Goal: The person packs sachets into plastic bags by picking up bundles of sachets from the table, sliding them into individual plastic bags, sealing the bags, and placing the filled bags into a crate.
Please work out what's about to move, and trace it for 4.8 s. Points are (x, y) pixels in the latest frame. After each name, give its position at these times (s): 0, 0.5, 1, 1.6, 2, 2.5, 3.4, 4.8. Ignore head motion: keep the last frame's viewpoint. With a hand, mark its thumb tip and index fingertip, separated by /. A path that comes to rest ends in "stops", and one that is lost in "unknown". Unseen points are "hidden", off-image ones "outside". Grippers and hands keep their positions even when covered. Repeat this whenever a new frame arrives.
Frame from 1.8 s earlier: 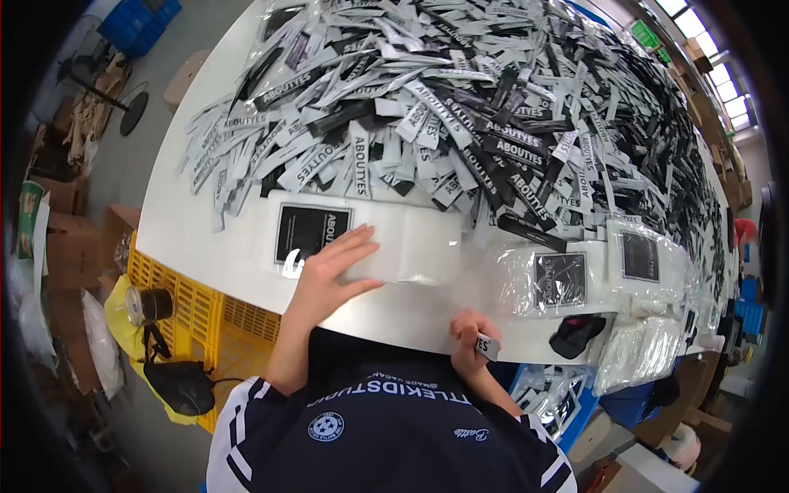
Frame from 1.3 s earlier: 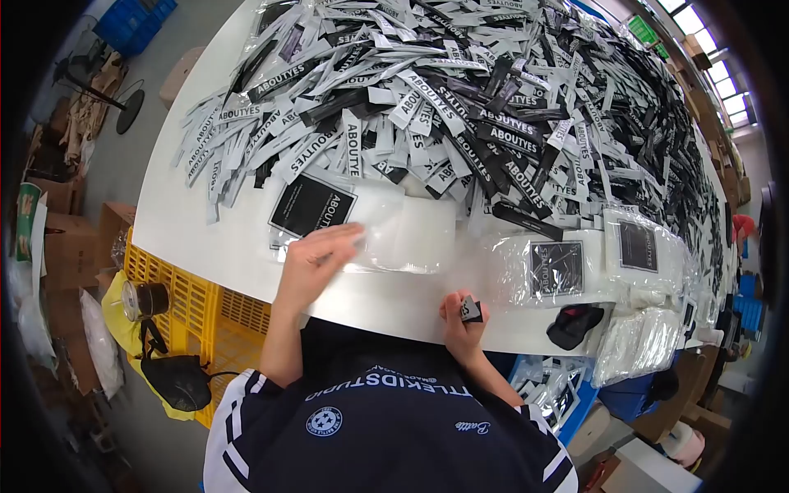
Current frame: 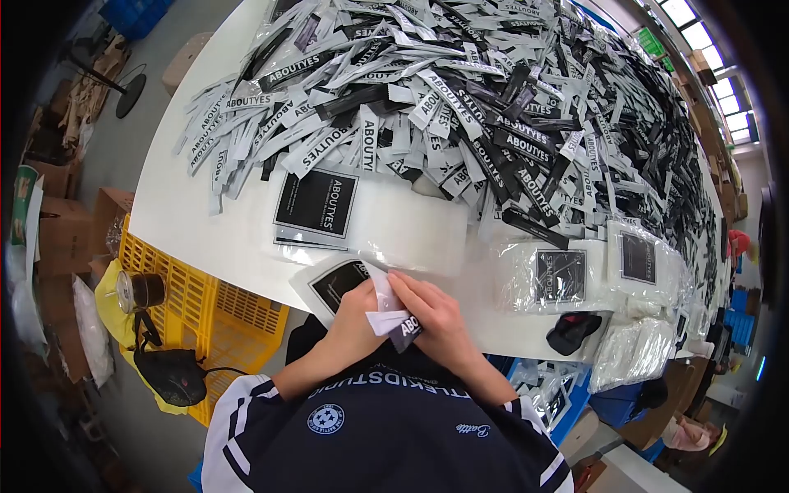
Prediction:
frosted plastic bag with black label: (350, 291) (396, 306) (403, 307) (413, 320) (407, 329) (445, 372) hidden hidden
bundle of black and white sachets: (396, 327) (479, 320) (488, 301) (467, 299) (421, 328) hidden hidden hidden
bundle of black and white sachets: hidden hidden hidden hidden hidden hidden (538, 227) (482, 305)
left hand: (404, 318)/(402, 303) (442, 342)/(448, 278) (448, 330)/(445, 261) (414, 288)/(406, 291) (428, 306)/(422, 305) (425, 363)/(423, 351) (489, 380)/(506, 374) (360, 240)/(352, 248)
right hand: (409, 318)/(394, 277) (439, 310)/(443, 295) (497, 287)/(472, 277) (489, 286)/(497, 254) (434, 327)/(423, 316) (439, 374)/(440, 353) (542, 246)/(551, 223) (466, 290)/(468, 296)

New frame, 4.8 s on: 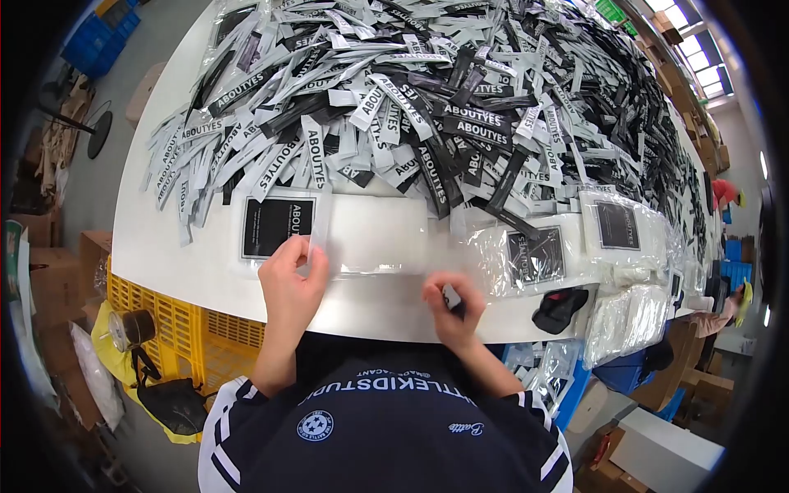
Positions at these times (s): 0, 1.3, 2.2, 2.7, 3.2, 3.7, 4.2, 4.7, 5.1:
frosted plastic bag with black label: (292, 230) (350, 268) (367, 314) (363, 323) (374, 339) (414, 308) hidden hidden hidden
bundle of black and white sachets: (451, 298) (420, 311) (472, 298) (415, 296) (387, 335) hidden hidden hidden hidden
bundle of black and white sachets: hidden hidden hidden hidden hidden hidden hidden (490, 197) (564, 223)
left hand: (318, 251)/(311, 259) (367, 317)/(355, 323) (419, 336)/(424, 273) (374, 288)/(372, 281) (396, 325)/(388, 316) (402, 310)/(405, 300) (359, 277)/(359, 251) (353, 269)/(342, 238) (343, 254)/(340, 245)
right hand: (432, 285)/(436, 291) (404, 304)/(408, 282) (497, 281)/(483, 264) (453, 274)/(446, 264) (404, 319)/(403, 319) (415, 311)/(415, 306) (544, 368)/(542, 346) (497, 207)/(488, 183) (546, 207)/(545, 205)

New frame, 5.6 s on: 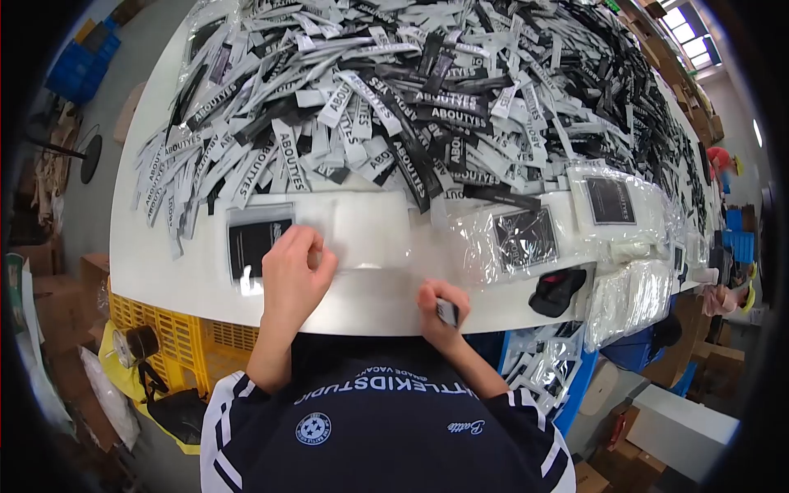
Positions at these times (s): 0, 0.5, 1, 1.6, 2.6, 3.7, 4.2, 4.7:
frosted plastic bag with black label: (284, 246) (324, 264) (311, 282) (373, 306) (362, 318) (411, 334) (455, 334) hidden
bundle of black and white sachets: (446, 312) (396, 279) (375, 311) (471, 294) (395, 294) hidden hidden hidden
left hand: (321, 249)/(317, 250) (379, 304)/(361, 311) (367, 304)/(358, 300) (414, 335)/(414, 280) (361, 280)/(361, 277) (405, 336)/(401, 327) (431, 336)/(428, 326) (340, 262)/(322, 218)
right hand: (418, 289)/(423, 292) (366, 286)/(364, 278) (379, 308)/(364, 270) (425, 290)/(428, 276) (428, 282)/(420, 259) (422, 336)/(419, 327) (472, 335)/(463, 319) (495, 213)/(494, 187)

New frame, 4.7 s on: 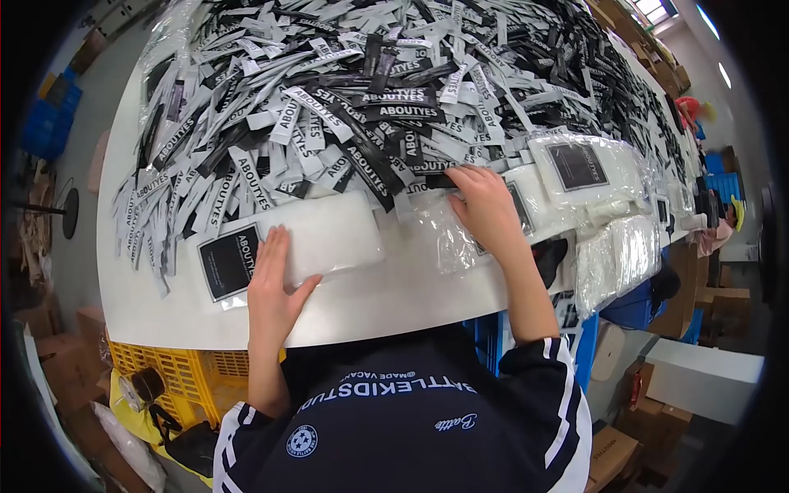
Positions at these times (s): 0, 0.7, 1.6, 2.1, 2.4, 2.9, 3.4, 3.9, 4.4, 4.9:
frosted plastic bag with black label: (256, 254) (256, 254) (256, 254) (256, 254) (256, 254) (309, 266) (319, 266) (301, 288) (345, 311) (344, 316)
bundle of black and white sachets: (444, 180) (449, 161) (421, 284) (422, 296) (428, 279) (420, 277) (379, 297) (371, 325) (436, 296) (446, 279)
left hand: (314, 273)/(289, 233) (307, 272)/(283, 234) (373, 307)/(396, 318) (400, 331)/(407, 356) (312, 277)/(295, 255) (349, 305)/(350, 288) (335, 300)/(334, 288) (330, 309)/(316, 289) (397, 326)/(376, 280) (412, 340)/(395, 287)
right hand: (460, 198)/(453, 173) (454, 172)/(456, 156) (409, 294)/(404, 252) (409, 274)/(392, 284) (394, 261)/(393, 259) (376, 271)/(381, 283) (359, 311)/(341, 281) (366, 308)/(349, 273) (407, 272)/(407, 277) (425, 279)/(408, 276)

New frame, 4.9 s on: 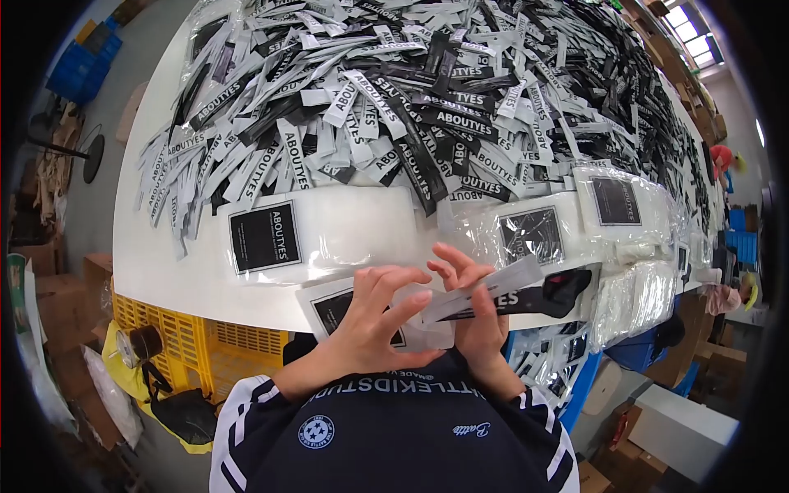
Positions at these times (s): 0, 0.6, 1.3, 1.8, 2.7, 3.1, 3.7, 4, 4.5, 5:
frosted plastic bag with black label: (374, 313) (377, 323) (392, 330) (421, 312) hidden hidden hidden hidden hidden hidden
frosted plastic bag with black label: (293, 234) (293, 234) (293, 234) (293, 234) (293, 234) (287, 231) (284, 253) (320, 260) (318, 274) (314, 275)
bundle of black and white sachets: (485, 295) (445, 300) (397, 334) hidden hidden hidden hidden hidden hidden hidden
bundle of black and white sachets: hidden hidden hidden hidden (478, 178) (444, 130) (451, 309) (431, 299) (389, 307) (375, 322)
left hand: (436, 348)/(438, 295) (378, 293)/(382, 285) (394, 313)/(392, 307) (415, 311)/(409, 310) (342, 269)/(320, 223) (319, 246)/(316, 225) (315, 269)/(304, 284) (360, 291)/(349, 300) (387, 301)/(377, 297) (382, 313)/(374, 296)
right hand: (465, 291)/(448, 285) (436, 292)/(430, 275) (408, 322)/(399, 312) (433, 318)/(427, 307) (488, 183)/(482, 167) (451, 141)/(448, 120) (415, 284)/(416, 286) (395, 287)/(398, 285) (380, 302)/(375, 268) (380, 315)/(367, 276)

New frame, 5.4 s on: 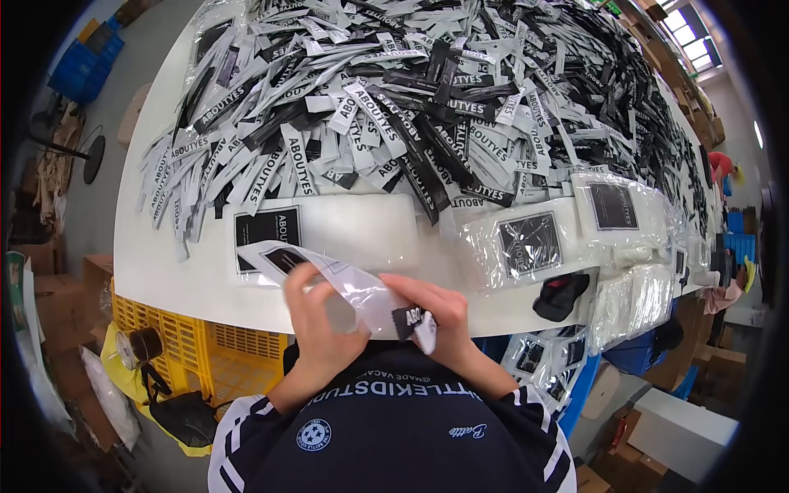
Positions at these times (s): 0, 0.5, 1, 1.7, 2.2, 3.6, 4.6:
frosted plastic bag with black label: (335, 282) (359, 305) (372, 315) (375, 338) (405, 315) hidden hidden
bundle of black and white sachets: (415, 327) (454, 275) (442, 282) (391, 333) hidden hidden hidden
left hand: (364, 305)/(353, 290) (405, 323)/(395, 254) (410, 331)/(386, 246) (392, 319)/(389, 312) (402, 312)/(399, 307) (365, 272)/(354, 229) (327, 246)/(327, 248)
right hand: (395, 312)/(390, 277) (444, 276)/(438, 258) (433, 281)/(418, 266) (399, 329)/(401, 328) (407, 321)/(402, 310) (461, 246)/(457, 225) (437, 183)/(430, 183)

